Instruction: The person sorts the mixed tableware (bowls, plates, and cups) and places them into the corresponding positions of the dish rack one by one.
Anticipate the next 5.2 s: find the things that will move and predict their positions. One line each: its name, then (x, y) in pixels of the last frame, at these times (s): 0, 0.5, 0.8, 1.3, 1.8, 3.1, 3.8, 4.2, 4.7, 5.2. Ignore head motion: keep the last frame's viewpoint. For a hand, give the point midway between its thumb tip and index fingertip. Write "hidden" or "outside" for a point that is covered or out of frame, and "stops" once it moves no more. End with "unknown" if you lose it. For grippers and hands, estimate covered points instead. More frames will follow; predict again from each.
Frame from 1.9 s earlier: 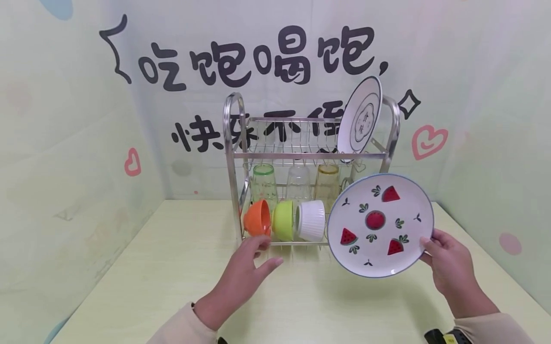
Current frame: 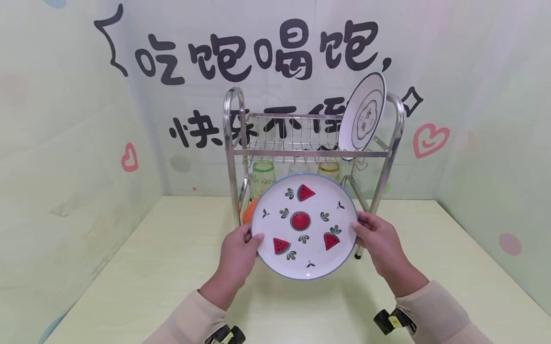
white plate with watermelon pattern: (301, 222) (295, 221) (297, 220) (298, 221) (303, 219) (326, 176) (337, 116) (342, 83) (346, 76) (344, 83)
left hand: (254, 229) (247, 227) (249, 227) (250, 226) (255, 223) (227, 198) (232, 190) stops
right hand: (344, 219) (332, 218) (326, 219) (323, 219) (329, 216) (355, 178) (372, 124) (370, 91) (367, 78) (357, 87)

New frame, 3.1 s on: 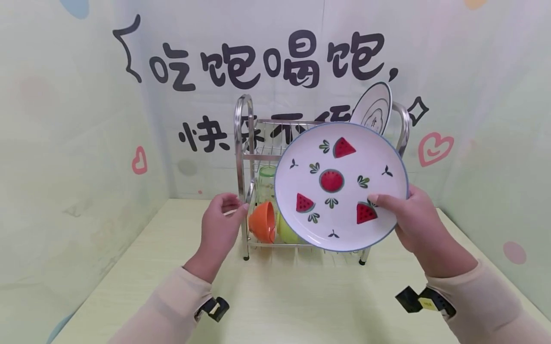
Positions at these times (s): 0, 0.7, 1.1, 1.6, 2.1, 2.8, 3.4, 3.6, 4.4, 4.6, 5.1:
white plate with watermelon pattern: (332, 182) (345, 124) (349, 92) (354, 85) (351, 92) (343, 101) (339, 112) (340, 114) (340, 121) stops
right hand: (361, 184) (379, 132) (376, 100) (374, 88) (364, 96) (351, 105) (344, 119) (344, 120) (342, 125) stops

